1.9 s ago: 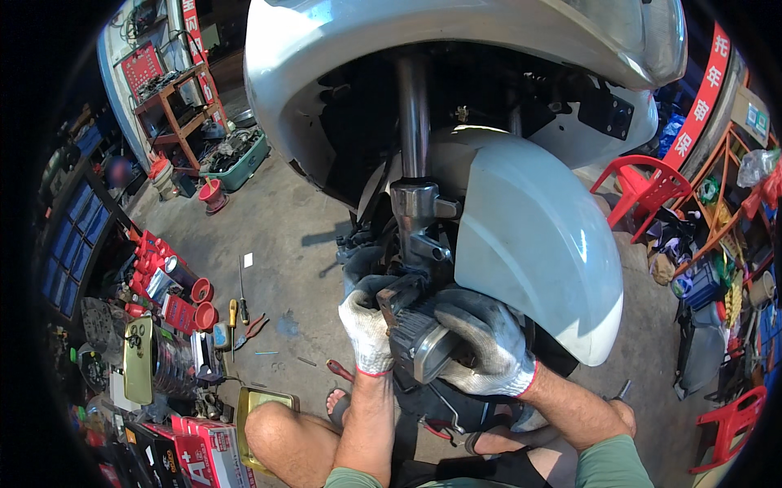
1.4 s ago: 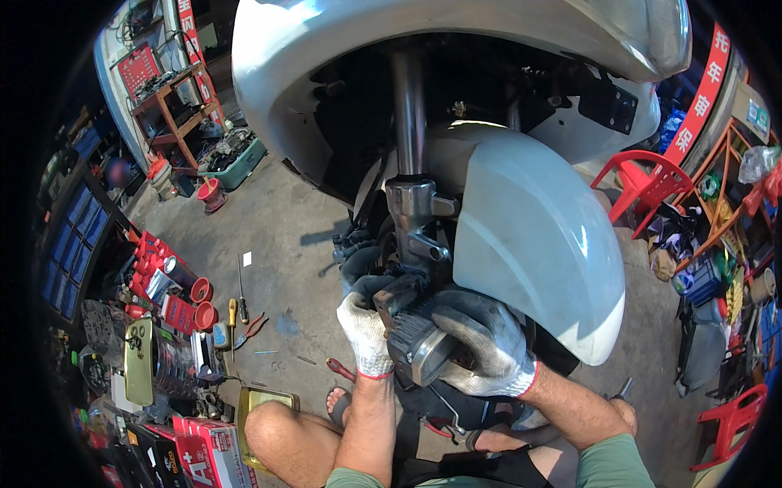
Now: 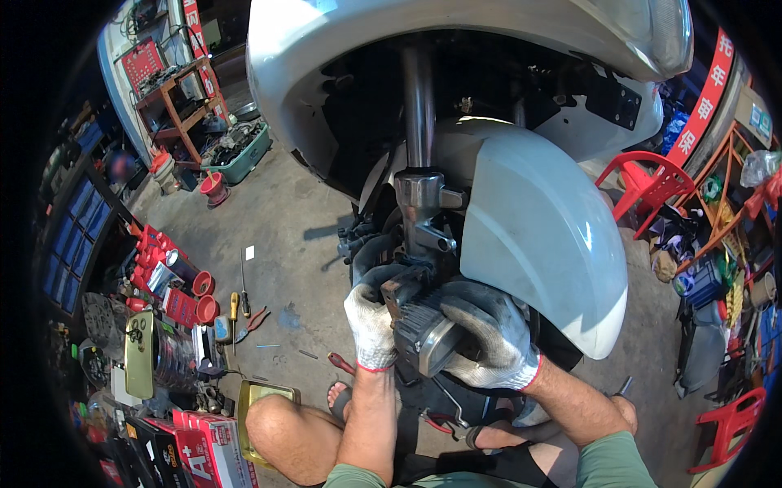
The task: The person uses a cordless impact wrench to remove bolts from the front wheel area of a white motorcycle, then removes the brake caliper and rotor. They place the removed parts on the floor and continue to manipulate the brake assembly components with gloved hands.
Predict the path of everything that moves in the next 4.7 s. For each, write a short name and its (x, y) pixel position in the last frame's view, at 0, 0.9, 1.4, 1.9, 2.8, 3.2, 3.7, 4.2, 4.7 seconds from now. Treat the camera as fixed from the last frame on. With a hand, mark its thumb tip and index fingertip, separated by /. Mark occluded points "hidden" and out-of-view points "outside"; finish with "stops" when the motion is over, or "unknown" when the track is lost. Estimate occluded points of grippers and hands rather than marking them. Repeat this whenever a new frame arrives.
finned auxiliary lamp on bracket: (428, 334) (427, 335) (430, 334) (438, 335) (470, 321) (457, 322) (455, 316) (458, 318) (463, 322)
silver ring wrench: (448, 396) (448, 396) (448, 396) (448, 396) (448, 396) (430, 382) (318, 351) (274, 384) (274, 384)
left hand: (400, 283)/(401, 272) (402, 283)/(400, 270) (400, 285)/(400, 269) (389, 284)/(390, 265) (379, 289)/(392, 306) (427, 350)/(444, 344) (333, 339)/(336, 345) (332, 286)/(334, 285) (365, 242)/(358, 217)
right hand: (441, 356)/(441, 301) (446, 355)/(442, 302) (446, 354)/(444, 303) (447, 355)/(454, 302) (465, 350)/(483, 290) (454, 347)/(466, 288) (452, 343)/(467, 283) (458, 345)/(471, 288) (458, 343)/(469, 292)

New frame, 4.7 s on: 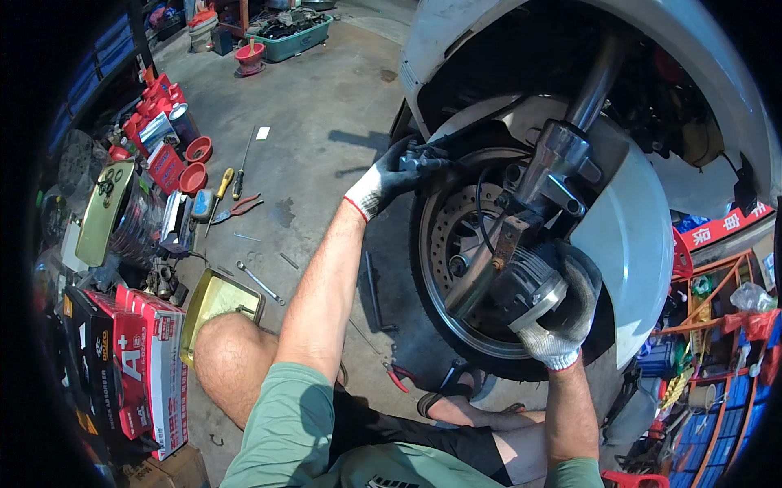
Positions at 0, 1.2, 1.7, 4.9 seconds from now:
silver brake caliper: (424, 162) (417, 178) (424, 181) (425, 166)
left hand: (427, 165)/(421, 138) (412, 173)/(414, 167) (432, 189)/(412, 165) (429, 170)/(412, 158)
right hand: (507, 308)/(558, 262) (501, 313)/(553, 259) (510, 308)/(565, 258) (513, 292)/(586, 255)

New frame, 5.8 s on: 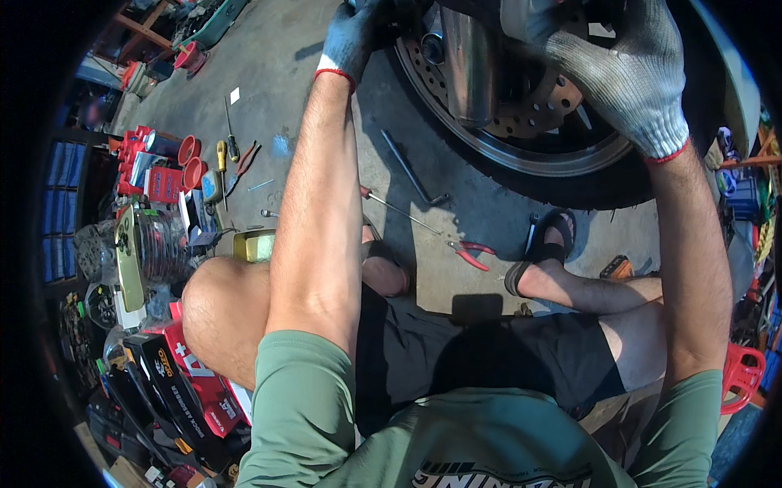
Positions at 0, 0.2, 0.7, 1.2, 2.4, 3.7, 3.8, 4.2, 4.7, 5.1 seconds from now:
finned auxiliary lamp on bracket: (525, 15) (531, 23) (528, 21) (531, 25) outside outside outside outside outside outside
silver brake caliper: hidden hidden hidden hidden (402, 4) outside outside outside outside outside
left hand: outside outside outside outside outside/(388, 6) outside outside outside outside outside
right hand: (521, 33)/outside (525, 30)/outside (523, 24)/outside (523, 26)/outside (540, 69)/outside (521, 74)/outside (517, 65)/outside (521, 66)/outside (529, 85)/outside (539, 81)/outside

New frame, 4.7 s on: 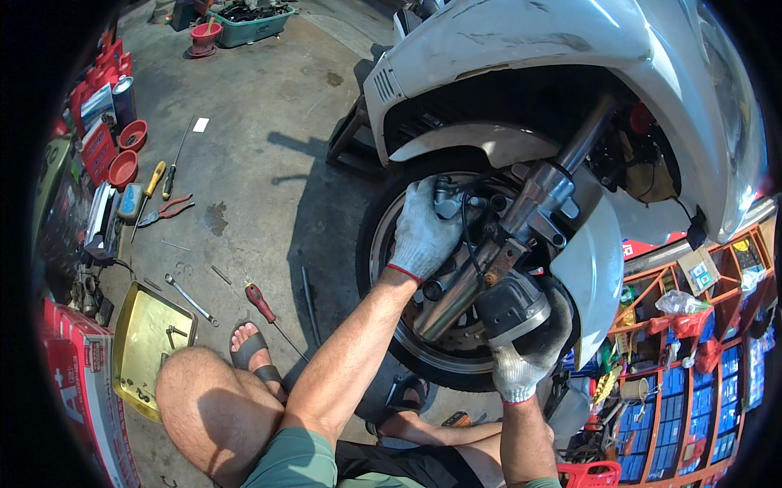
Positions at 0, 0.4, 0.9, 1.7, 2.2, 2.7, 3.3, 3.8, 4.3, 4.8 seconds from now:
finned auxiliary lamp on bracket: (513, 307) (500, 308) (497, 301) (497, 301) (497, 301) (497, 301) (497, 301) (497, 301) (497, 301) (517, 318)
silver brake caliper: (451, 201) (454, 200) (454, 201) (434, 202) (441, 203) (446, 202) (441, 197) (453, 199) (455, 195) (463, 199)
left hand: (474, 208)/(440, 180) (478, 207)/(443, 181) (474, 205)/(442, 180) (439, 202)/(421, 175) (455, 203)/(431, 181) (460, 209)/(434, 182) (460, 206)/(429, 178) (470, 208)/(437, 182) (464, 201)/(442, 179) (478, 207)/(453, 183)
right hand: (477, 337)/(555, 294) (478, 328)/(542, 300) (501, 347)/(548, 308) (579, 156)/(574, 139) (575, 152)/(571, 141) (587, 147)/(585, 147) (600, 210)/(607, 184) (521, 370)/(522, 355) (495, 359)/(491, 348) (520, 351)/(520, 335)

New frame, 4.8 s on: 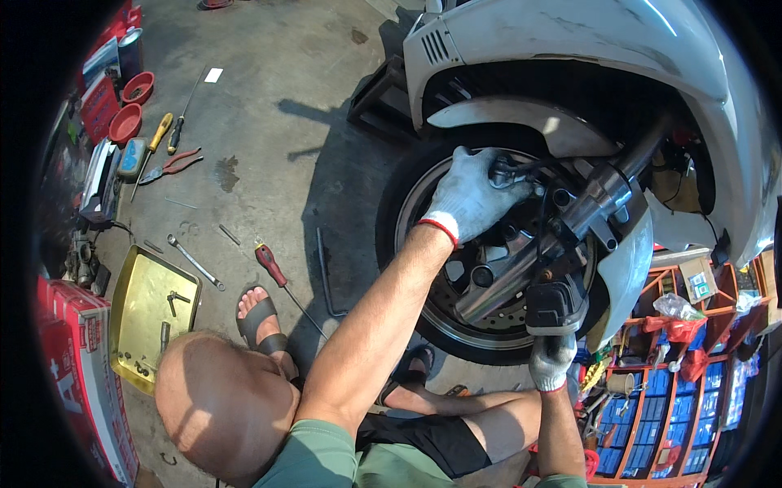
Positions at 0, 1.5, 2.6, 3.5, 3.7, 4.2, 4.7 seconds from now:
silver brake caliper: (511, 177) (526, 184) (515, 187) (511, 171) (493, 169) (502, 180) (505, 184)
left hand: (527, 188)/(500, 159) (536, 205)/(508, 170) (520, 197)/(499, 169) (524, 202)/(488, 149) (451, 156)/(442, 143) (160, 284)/(159, 265) (171, 296)/(170, 289)
right hand: (540, 334)/(543, 319) (563, 351)/(569, 347) (547, 169)/(534, 147) (505, 183)/(500, 169) (495, 179)/(485, 168) (494, 178)/(483, 165) (500, 186)/(490, 169)

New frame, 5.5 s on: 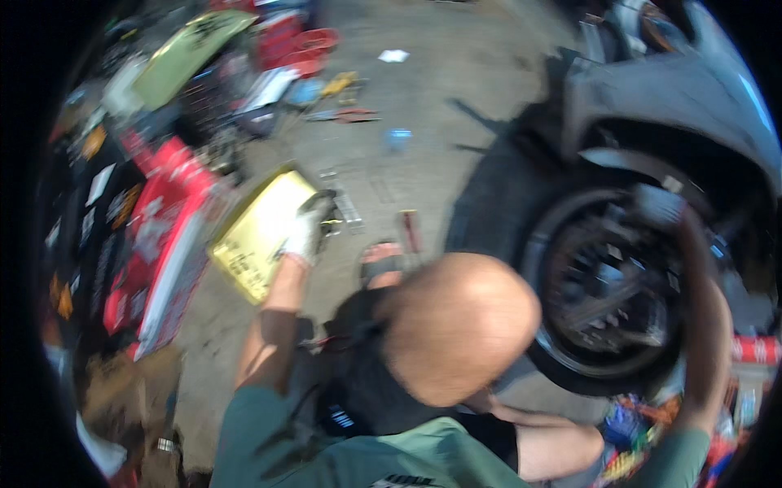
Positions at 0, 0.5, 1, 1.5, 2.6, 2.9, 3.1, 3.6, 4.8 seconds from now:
silver brake caliper: (635, 220) (619, 225) (621, 227) (624, 231) (622, 227) (621, 227) (622, 225) (619, 222) (614, 225)
pair of caliper bolts: (331, 226) (567, 207) (598, 247) (610, 266) (613, 266) (612, 265) (613, 257) hidden (613, 258)
left hand: (332, 196)/(340, 194) (555, 207)/(557, 195) (584, 246)/(592, 230) (600, 265)/(607, 265) (608, 263)/(612, 267) (604, 262)/(610, 259) (604, 256)/(612, 243) (609, 257)/(621, 237) (609, 262)/(608, 250)
right hand: (623, 221)/(623, 220) (612, 215)/(610, 210) (616, 218)/(616, 213) (619, 216)/(619, 215) (617, 214)/(614, 200) (617, 214)/(615, 200) (616, 209)/(614, 204) (616, 209)/(613, 198) (612, 211)/(608, 208)

